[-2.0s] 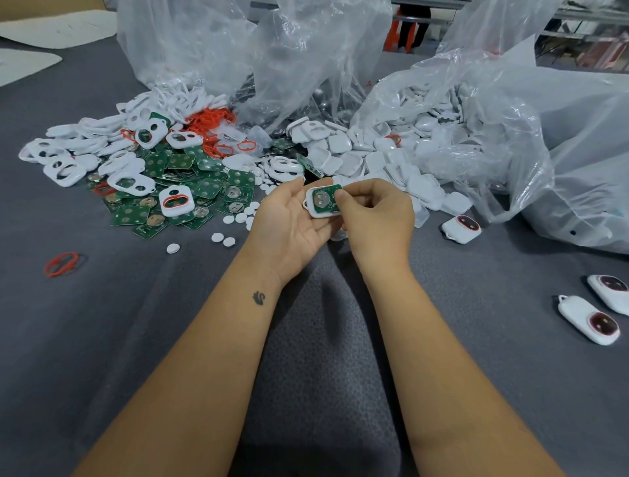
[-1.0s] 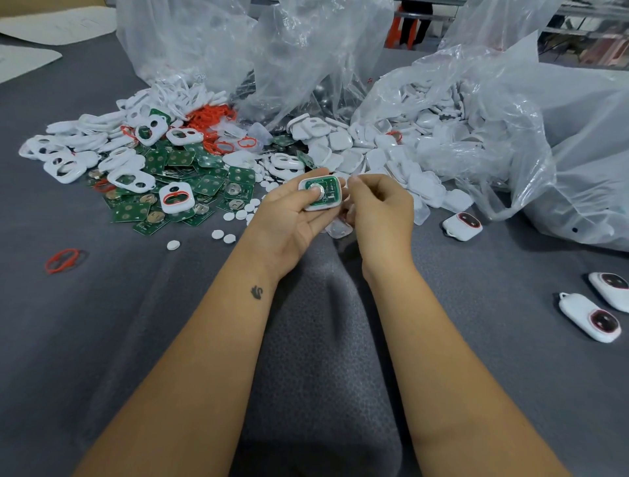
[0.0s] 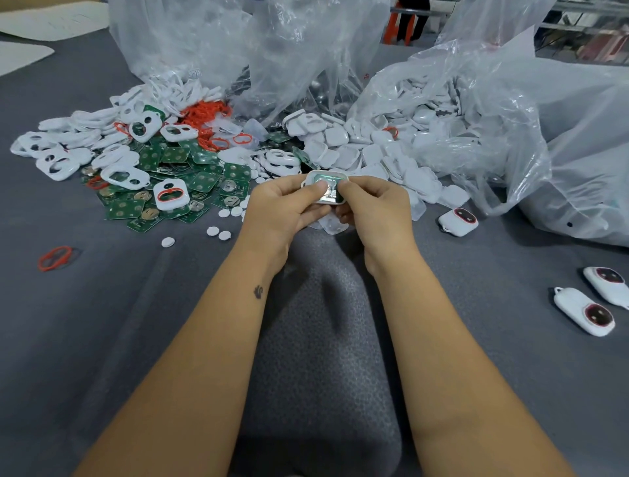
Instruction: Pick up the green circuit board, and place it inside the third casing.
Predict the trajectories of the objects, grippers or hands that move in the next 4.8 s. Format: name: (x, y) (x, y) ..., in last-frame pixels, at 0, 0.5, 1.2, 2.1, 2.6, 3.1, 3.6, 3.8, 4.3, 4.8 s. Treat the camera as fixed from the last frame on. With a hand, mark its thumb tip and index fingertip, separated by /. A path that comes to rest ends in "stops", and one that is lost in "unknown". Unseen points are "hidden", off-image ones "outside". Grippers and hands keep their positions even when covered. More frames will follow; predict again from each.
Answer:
green circuit board: (327, 188) (327, 187) (324, 185) (330, 189) (330, 190) (328, 190) (325, 188) (323, 190) (314, 187) (303, 181)
white device casing with dark lens: (324, 188) (324, 187) (322, 185) (319, 188) (318, 189) (317, 187) (323, 189) (321, 192) (312, 188) (301, 182)
white back cover: hidden hidden hidden hidden hidden hidden hidden hidden (394, 216) (383, 170)
left hand: (323, 186)/(328, 183) (322, 186)/(326, 187) (313, 184)/(320, 185) (308, 185)/(319, 186) (309, 185)/(320, 186) (316, 187)/(323, 189) (320, 185)/(328, 183) (320, 188)/(325, 184) (311, 184)/(312, 182) (296, 179)/(301, 177)
right hand: (342, 186)/(330, 186) (341, 178)/(331, 185) (337, 179)/(335, 163) (322, 188)/(325, 182) (324, 190)/(326, 182) (322, 189)/(319, 178) (332, 186)/(331, 180) (335, 186)/(332, 175) (384, 225)/(381, 213) (404, 162)/(394, 163)

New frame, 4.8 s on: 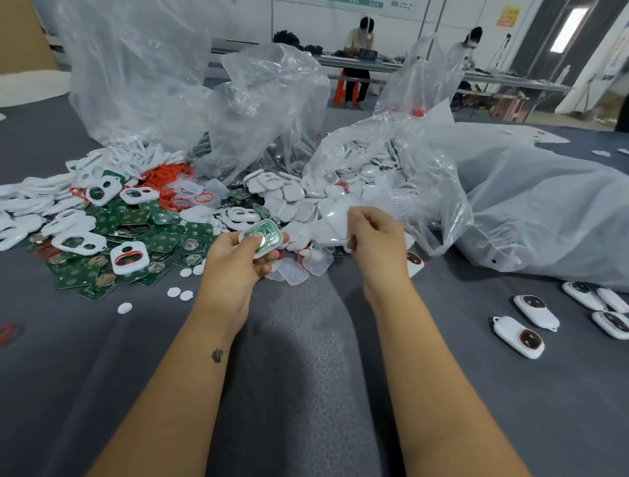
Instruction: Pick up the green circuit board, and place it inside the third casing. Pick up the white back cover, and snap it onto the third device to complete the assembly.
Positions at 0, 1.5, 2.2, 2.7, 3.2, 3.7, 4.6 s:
white device casing with dark lens: (261, 238) (264, 241) (268, 248) (275, 259) (275, 260) (276, 261) (281, 248)
white back cover: (335, 223) (296, 224) (295, 233) (278, 253) (279, 254) (277, 256) (281, 244)
left hand: (256, 235)/(261, 234) (264, 236)/(271, 231) (250, 232)/(278, 235) (256, 234)/(287, 241) (258, 236)/(288, 241) (273, 249)/(290, 248) (275, 239)/(289, 227)
right hand: (353, 215)/(344, 218) (293, 237)/(295, 209) (290, 246)/(291, 218) (276, 264)/(271, 236) (276, 264)/(271, 234) (274, 265)/(269, 236) (304, 225)/(290, 241)

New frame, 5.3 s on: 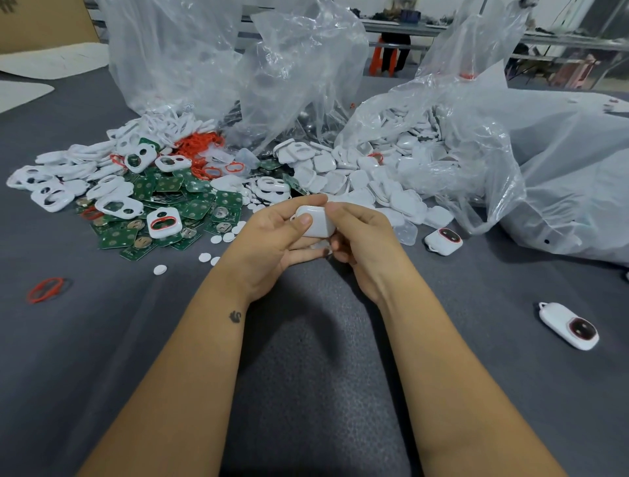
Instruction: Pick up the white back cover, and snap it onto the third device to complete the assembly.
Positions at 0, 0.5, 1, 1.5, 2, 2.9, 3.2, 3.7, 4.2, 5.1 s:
white device casing with dark lens: (313, 225) (319, 218) (314, 216) (312, 212) (316, 211) (319, 208) (322, 215) (422, 261) (498, 307) (519, 308)
white back cover: (313, 221) (319, 214) (314, 213) (312, 209) (317, 209) (320, 205) hidden hidden hidden hidden
left hand: (313, 216)/(327, 201) (322, 214)/(338, 199) (309, 202)/(328, 198) (300, 194)/(317, 193) (314, 211)/(318, 209) (302, 192)/(317, 196) (306, 190)/(308, 233) (394, 244)/(405, 236) (454, 274)/(482, 271) (465, 309)/(512, 301)
right hand: (326, 205)/(313, 211) (329, 194)/(313, 204) (324, 197)/(307, 205) (320, 202)/(304, 206) (323, 207)/(316, 195) (318, 205)/(319, 187) (347, 186)/(323, 204) (455, 254)/(443, 238) (476, 310)/(474, 291) (520, 314)/(531, 304)

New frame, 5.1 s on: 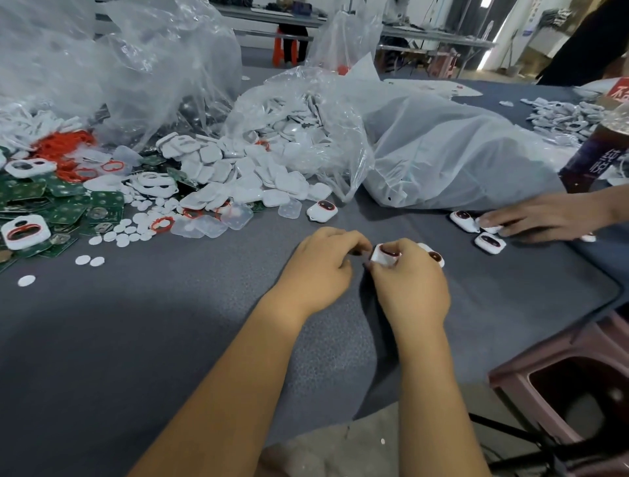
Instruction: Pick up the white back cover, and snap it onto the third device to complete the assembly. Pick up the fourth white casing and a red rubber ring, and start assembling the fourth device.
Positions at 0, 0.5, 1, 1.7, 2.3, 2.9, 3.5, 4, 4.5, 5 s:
white casing with red trim: (25, 231) (25, 231) (46, 227) (118, 206) (133, 196) (137, 199) (65, 185) stops
empty white front casing: outside outside outside outside outside outside outside (38, 168) outside outside
left hand: (337, 262)/(369, 249) (195, 205)/(216, 189) (65, 230)/(56, 210) (129, 216)/(63, 142) (121, 199)/(127, 186) (127, 205)/(128, 198) outside (50, 171)/(45, 158) outside outside
right hand: (376, 258)/(384, 249) (222, 200)/(225, 196) (124, 228)/(114, 221) (141, 215)/(113, 180) (139, 197)/(136, 197) (147, 204)/(134, 185) (145, 207)/(125, 203) (158, 201)/(135, 197) (84, 152)/(69, 131) (82, 163)/(70, 153)

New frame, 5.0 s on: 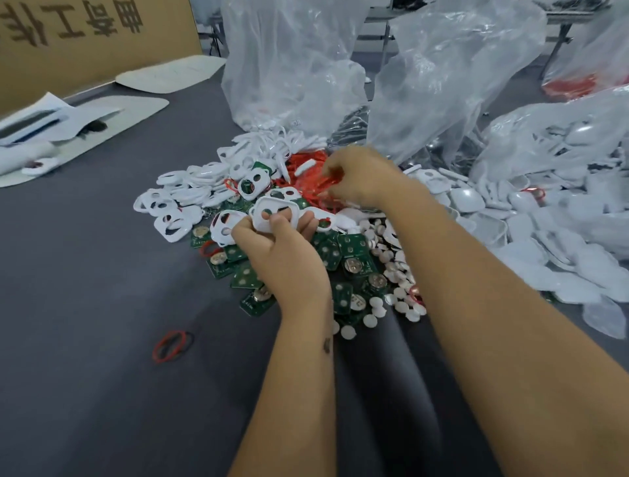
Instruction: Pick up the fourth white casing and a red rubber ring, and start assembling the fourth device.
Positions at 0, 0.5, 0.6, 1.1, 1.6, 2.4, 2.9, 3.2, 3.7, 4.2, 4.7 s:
empty white front casing: (274, 214) (342, 220) (363, 225) (497, 275) (507, 273) (506, 270) (510, 272) (516, 274) (522, 278) (509, 277) (482, 267)
red rubber ring: (332, 180) (387, 178) (403, 184) (506, 258) (501, 258) (489, 275) (484, 278) (488, 278) (492, 282) (492, 282) (467, 285)
left hand: (272, 216)/(260, 207) (326, 213)/(319, 203) (341, 213)/(339, 204) (437, 252)/(461, 242) (444, 251)/(461, 239) (454, 257)/(470, 242) (454, 253)/(466, 238) (464, 258)/(475, 242) (474, 271)/(485, 248) (470, 272)/(470, 244) (451, 262)/(457, 246)
right hand: (327, 192)/(318, 180) (396, 181)/(399, 191) (414, 189)/(410, 197) (494, 271)/(522, 260) (489, 276)/(509, 251) (474, 286)/(503, 273) (479, 280)/(497, 268) (482, 282)/(497, 270) (483, 285)/(494, 270) (486, 283)/(501, 269) (475, 289)/(476, 277)

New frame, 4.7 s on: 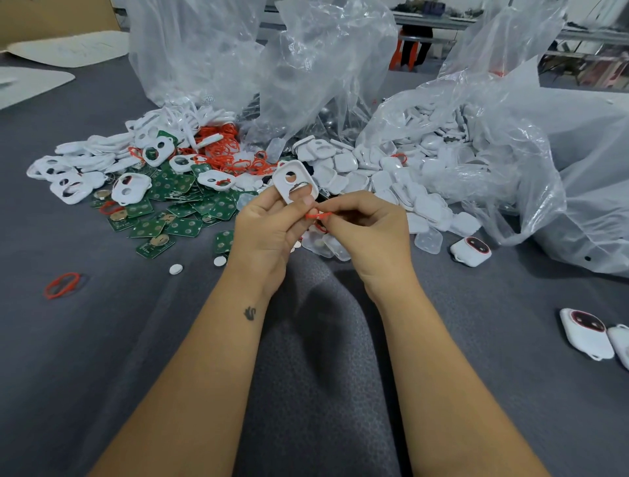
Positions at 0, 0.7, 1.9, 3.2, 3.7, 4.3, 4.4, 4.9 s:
empty white front casing: (295, 183) (284, 177) (291, 201) (314, 206) (314, 208) (308, 204) (305, 203) (308, 199)
red rubber ring: (316, 214) (323, 204) (325, 203) (326, 210) (326, 214) (323, 211) (320, 209) (322, 204)
left hand: (310, 200)/(310, 186) (289, 181)/(299, 176) (294, 189)/(307, 194) (310, 200)/(317, 210) (312, 205)/(325, 213) (316, 209)/(320, 204) (312, 207)/(317, 200) (317, 204)/(319, 190)
right hand: (325, 219)/(319, 206) (315, 214)/(325, 194) (325, 217)/(323, 180) (322, 213)/(325, 198) (326, 218)/(328, 207) (318, 218)/(317, 197) (315, 218)/(315, 191) (329, 204)/(327, 195)

